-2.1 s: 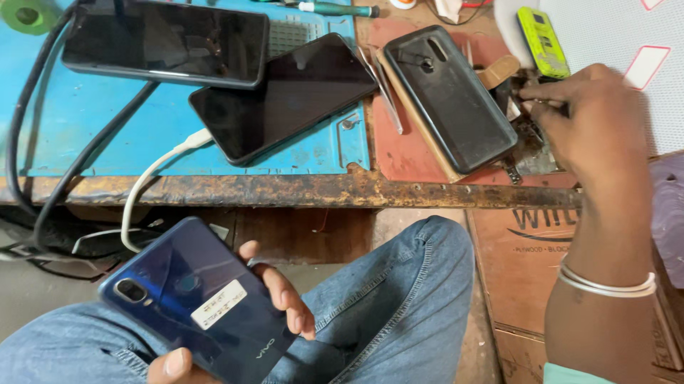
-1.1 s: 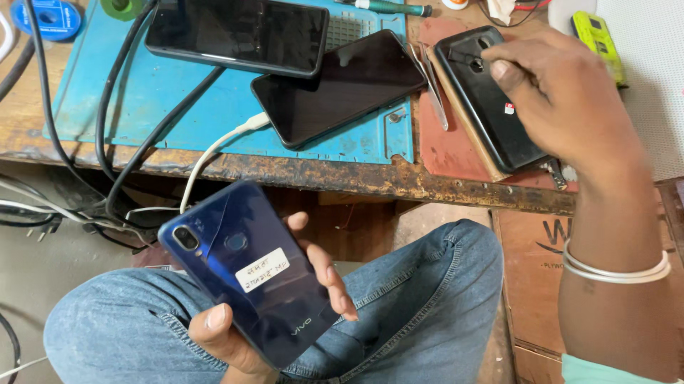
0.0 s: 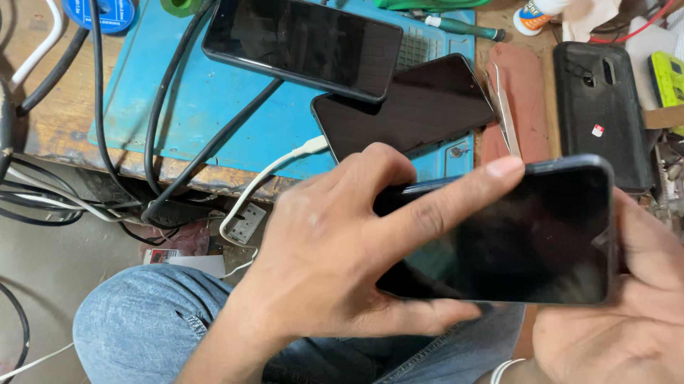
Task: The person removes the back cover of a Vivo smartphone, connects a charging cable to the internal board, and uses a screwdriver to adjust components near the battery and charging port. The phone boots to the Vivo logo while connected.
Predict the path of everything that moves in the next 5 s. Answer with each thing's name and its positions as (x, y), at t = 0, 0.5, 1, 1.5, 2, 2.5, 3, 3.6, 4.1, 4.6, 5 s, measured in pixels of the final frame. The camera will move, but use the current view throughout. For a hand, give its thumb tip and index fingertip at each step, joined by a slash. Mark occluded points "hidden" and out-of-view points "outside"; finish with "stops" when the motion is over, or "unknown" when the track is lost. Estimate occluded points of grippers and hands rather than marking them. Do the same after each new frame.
Vivo smartphone: (494, 233) (430, 149) (402, 137) (421, 136) (466, 184) (445, 171) (439, 174) (450, 184) (444, 175) (458, 174) (469, 175)
left hand: (454, 335)/(464, 188) (438, 213)/(417, 113) (457, 216)/(335, 66) (454, 232)/(341, 77) (523, 308)/(396, 103) (470, 248)/(367, 102) (461, 247)/(356, 102) (491, 267)/(394, 108) (453, 260)/(386, 110) (454, 260)/(382, 123) (468, 270)/(386, 132)
right hand: (553, 236)/(572, 209) (453, 263)/(526, 270) (459, 274)/(479, 246) (450, 267)/(479, 227) (548, 279)/(584, 191) (459, 291)/(487, 224) (453, 293)/(469, 234) (488, 276)/(483, 228) (449, 310)/(457, 254) (449, 300)/(464, 248) (456, 294)/(466, 253)

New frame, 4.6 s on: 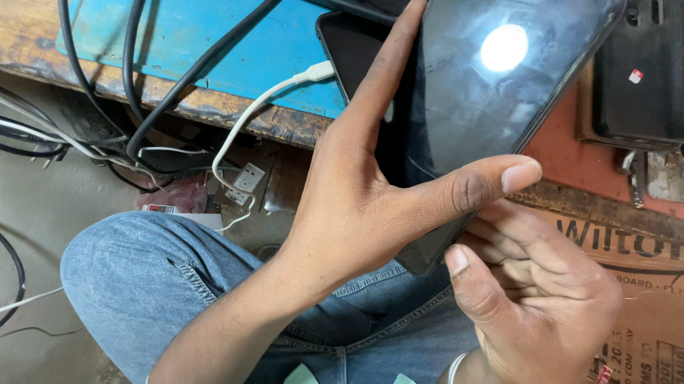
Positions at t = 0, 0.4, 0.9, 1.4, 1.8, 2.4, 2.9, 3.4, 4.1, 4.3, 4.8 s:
Vivo smartphone: (486, 107) (499, 108) (527, 158) (488, 226) (470, 273) (392, 103) (398, 119) (477, 110) (460, 158) (471, 182) (408, 58)
left hand: (473, 198)/(406, 35) (487, 211)/(410, 45) (494, 263)/(466, 84) (440, 295)/(517, 138) (410, 323)/(542, 194) (459, 146)/(353, 19) (460, 196)/(344, 13) (460, 227)/(402, 22) (421, 245)/(456, 53) (402, 271)/(464, 90) (453, 105)/outside
right hand: (456, 252)/(478, 199) (466, 243)/(479, 205) (609, 197)/(624, 136) (606, 246)/(583, 215) (582, 250)/(563, 211) (429, 251)/(462, 220) (420, 288)/(439, 244) (505, 199)/(533, 135) (574, 169)/(546, 140) (572, 164)/(548, 132) (446, 205)/(475, 144)

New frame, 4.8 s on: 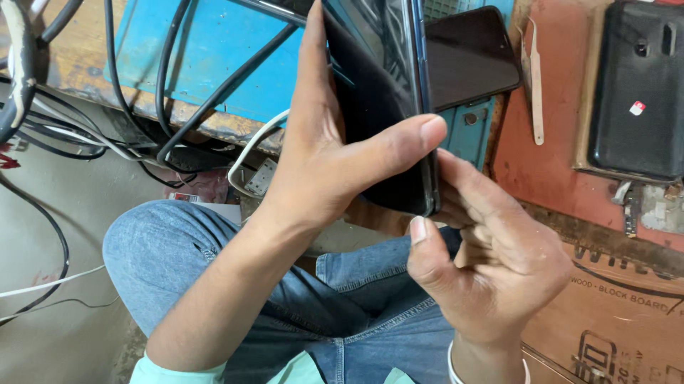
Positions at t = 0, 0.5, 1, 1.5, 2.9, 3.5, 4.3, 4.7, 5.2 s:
Vivo smartphone: (385, 91) (455, 67) (455, 92) (450, 89) (446, 92) (429, 92) (416, 92) (401, 89) (405, 90)
left hand: (419, 136)/(344, 6) (499, 79)/outside (476, 55)/(461, 26) (471, 60)/(462, 14) (439, 76)/(463, 71) (433, 95)/(439, 11) (392, 87)/(453, 76) (365, 84)/(439, 76) (377, 76)/(436, 103)
right hand: (423, 226)/(456, 168) (495, 163)/(509, 120) (432, 174)/(460, 141) (445, 162)/(475, 115) outside/(468, 29) (510, 1)/(493, 22) outside/(501, 9) (598, 1)/(493, 12) (496, 29)/(497, 3)

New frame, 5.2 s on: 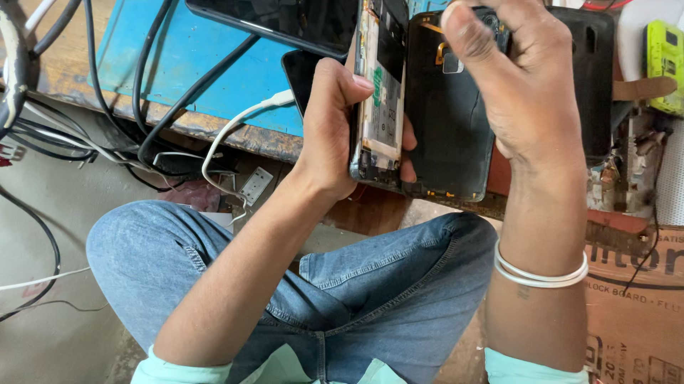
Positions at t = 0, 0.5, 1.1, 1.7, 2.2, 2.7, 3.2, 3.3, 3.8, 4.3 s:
Vivo smartphone: (379, 87) (341, 79) (93, 100) outside (131, 139) (308, 95) (318, 110) (316, 110) (314, 100) (314, 100)
blue phone back cover: (451, 107) (504, 96) (415, 82) stops
black smartphone with white cable: (301, 75) (301, 75) (382, 84) (392, 107) (319, 44) outside stops
white charging cable: (227, 128) (227, 128) (227, 128) (216, 158) (150, 120) (100, 91) stops
left hand: (354, 74)/(407, 99) (293, 70)/(373, 43) (11, 162)/(108, 36) outside (83, 166)/(120, 81) (299, 137)/(219, 55) (93, 180)/(89, 181) (111, 174)/(102, 178) (59, 182)/(65, 191) outside
right hand: (454, 32)/(453, 11) (539, 29)/(549, 15) (410, 141)/(406, 35) (404, 154)/(365, 35) unknown

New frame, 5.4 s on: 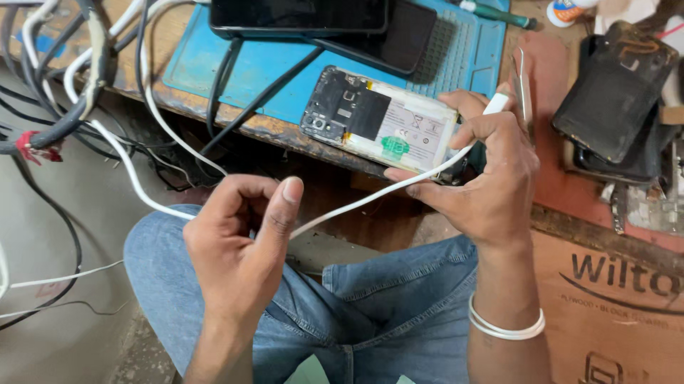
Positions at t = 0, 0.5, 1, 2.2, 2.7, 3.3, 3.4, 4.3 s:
Vivo smartphone: (385, 126) (352, 122) (327, 133) (306, 125) (308, 124) (301, 123) (298, 129) (386, 114)
white charging cable with green tip: (310, 224) (317, 219) (288, 186) (272, 188) (276, 191) (279, 194) (286, 196) (236, 276)
left hand: (291, 188)/(288, 201) (378, 133)/(379, 60) (254, 96)/(347, 65) (241, 101)/(336, 60) (246, 102)/(338, 61) (233, 108)/(331, 54) (215, 117)/(326, 54) (385, 144)/(355, 77)
right hand: (390, 172)/(463, 139) (393, 229)/(466, 185) (435, 224)/(454, 193) (407, 224)/(417, 208) (405, 219)/(415, 207) (398, 211)/(408, 195) (392, 215)/(408, 188) (434, 197)/(428, 168)

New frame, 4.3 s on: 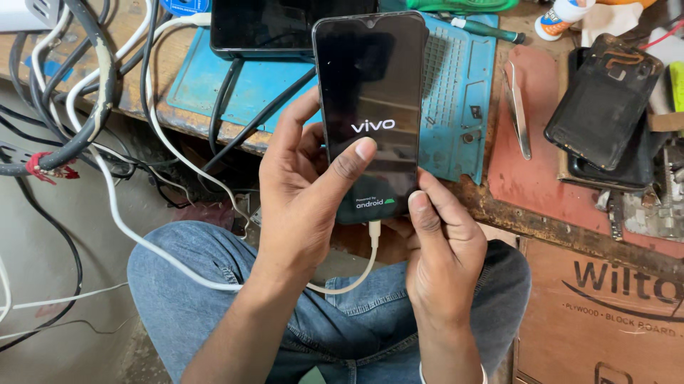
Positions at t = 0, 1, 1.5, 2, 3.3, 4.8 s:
Vivo smartphone: (371, 117) (361, 135) (332, 110) (334, 111) (331, 96) (330, 110)
white charging cable with green tip: (219, 286) (221, 231) (243, 212) (240, 209) (252, 174) (233, 189)
left hand: (368, 148)/(337, 83) (299, 136)/(387, 118) (281, 118)/(370, 107) (282, 115)/(368, 104) (280, 103)/(368, 102) (271, 106)/(367, 100)
right hand: (423, 198)/(417, 169) (413, 198)/(407, 173) (468, 156)/(474, 151) (464, 153)/(470, 151) (468, 143)/(471, 147) (468, 148)/(470, 153)

